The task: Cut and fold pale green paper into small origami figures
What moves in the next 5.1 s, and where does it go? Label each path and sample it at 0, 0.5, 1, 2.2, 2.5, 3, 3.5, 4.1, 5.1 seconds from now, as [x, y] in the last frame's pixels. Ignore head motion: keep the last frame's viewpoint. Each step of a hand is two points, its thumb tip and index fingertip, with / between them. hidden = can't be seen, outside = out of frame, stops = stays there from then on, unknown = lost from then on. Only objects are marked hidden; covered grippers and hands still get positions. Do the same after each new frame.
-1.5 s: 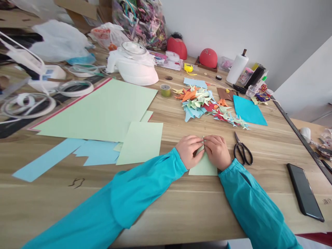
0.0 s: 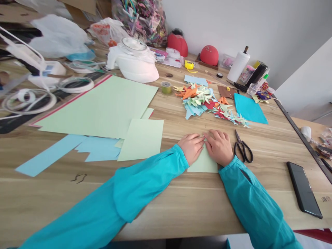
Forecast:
left hand: [203, 147]/[206, 143] [203, 147]/[206, 143] [203, 147]/[206, 143] [204, 145]/[205, 143] [204, 146]/[205, 143] [205, 146]/[205, 143] [204, 145]/[205, 142] [201, 148]/[203, 145] [188, 171]/[188, 172]

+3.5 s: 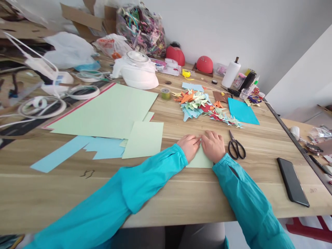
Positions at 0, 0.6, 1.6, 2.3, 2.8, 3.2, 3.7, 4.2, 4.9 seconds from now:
folded pale green paper: [200, 158] [200, 157] [199, 156] [203, 157] [200, 165] [203, 159] [207, 141] [192, 126] [192, 126]
left hand: [200, 145]/[202, 142] [198, 147]/[200, 145] [186, 166]/[187, 168] [207, 147]/[203, 144] [204, 147]/[201, 150] [200, 147]/[198, 150] [199, 139]/[200, 141] [204, 135]/[203, 140] [205, 135]/[202, 142]
right hand: [203, 140]/[200, 136] [203, 141]/[200, 136] [202, 140]/[199, 137] [204, 138]/[206, 138] [202, 144]/[207, 147] [212, 134]/[216, 142] [222, 129]/[222, 136] [202, 139]/[200, 144] [202, 139]/[199, 147]

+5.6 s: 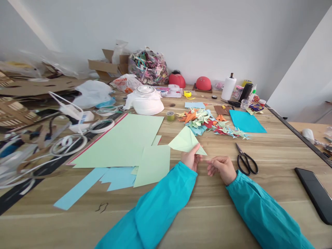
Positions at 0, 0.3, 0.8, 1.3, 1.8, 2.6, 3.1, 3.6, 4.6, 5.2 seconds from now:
folded pale green paper: [186, 142] [193, 142] [192, 142] [196, 142] [196, 141] [200, 142] [210, 145] [210, 190] [212, 182] [209, 168]
left hand: [202, 144]/[202, 147] [207, 147]/[207, 150] [206, 146]/[206, 150] [209, 148]/[209, 154] [212, 155]/[210, 159] [206, 151]/[205, 155] [210, 152]/[210, 155] [214, 156]/[212, 158] [208, 149]/[203, 154] [197, 143]/[194, 147]
right hand: [210, 160]/[207, 164] [210, 159]/[208, 163] [210, 162]/[207, 167] [207, 160]/[207, 166] [212, 155]/[212, 162] [218, 151]/[221, 156] [225, 146]/[225, 148] [212, 161]/[214, 165] [213, 163]/[216, 167] [224, 161]/[227, 164]

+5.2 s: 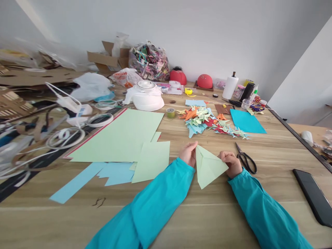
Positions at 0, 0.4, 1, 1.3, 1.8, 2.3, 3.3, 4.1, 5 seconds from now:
folded pale green paper: [208, 166] [212, 141] [224, 140] [225, 142] [228, 141] [230, 139] [226, 143] [225, 143] [216, 144]
left hand: [197, 141]/[194, 144] [195, 138]/[193, 143] [217, 158]/[215, 163] [218, 160]/[214, 166] [215, 160]/[213, 166] [215, 158]/[214, 163] [213, 156]/[212, 147] [216, 158]/[213, 163] [215, 157]/[213, 163]
right hand: [224, 160]/[226, 163] [205, 168]/[208, 162] [214, 151]/[214, 161] [213, 153]/[212, 162] [218, 149]/[215, 152] [219, 148]/[217, 151] [222, 146]/[221, 143] [213, 155]/[215, 160] [216, 150]/[217, 157]

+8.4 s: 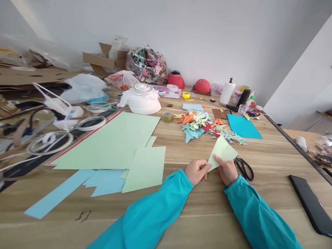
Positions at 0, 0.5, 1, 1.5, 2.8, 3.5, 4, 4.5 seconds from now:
folded pale green paper: [222, 151] [218, 153] [208, 144] [203, 146] [198, 146] [189, 140] [216, 146] [213, 150]
left hand: [214, 164]/[208, 173] [214, 169]/[207, 176] [210, 157]/[201, 169] [200, 149]/[193, 160] [195, 145]/[198, 163] [201, 150]/[199, 157] [207, 155]/[212, 162] [211, 164]/[208, 154]
right hand: [215, 156]/[216, 151] [214, 157]/[215, 150] [203, 168]/[205, 173] [206, 167]/[209, 174] [205, 168]/[211, 177] [207, 163]/[210, 173] [215, 156]/[214, 163] [208, 162]/[212, 156]

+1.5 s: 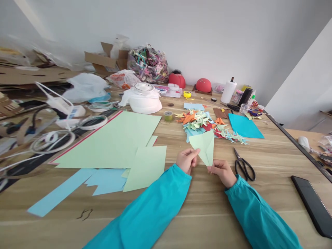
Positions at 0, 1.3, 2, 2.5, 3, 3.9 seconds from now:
folded pale green paper: [204, 145] [199, 145] [190, 140] [217, 146] [214, 150] [212, 148]
left hand: [201, 148]/[194, 159] [196, 144]/[199, 162] [202, 150]/[200, 157] [208, 154]/[213, 162] [212, 164]/[209, 153] [205, 154]/[205, 148]
right hand: [207, 167]/[210, 174] [206, 168]/[212, 176] [208, 163]/[211, 173] [216, 156]/[215, 163] [209, 162]/[213, 156] [213, 162]/[210, 157]

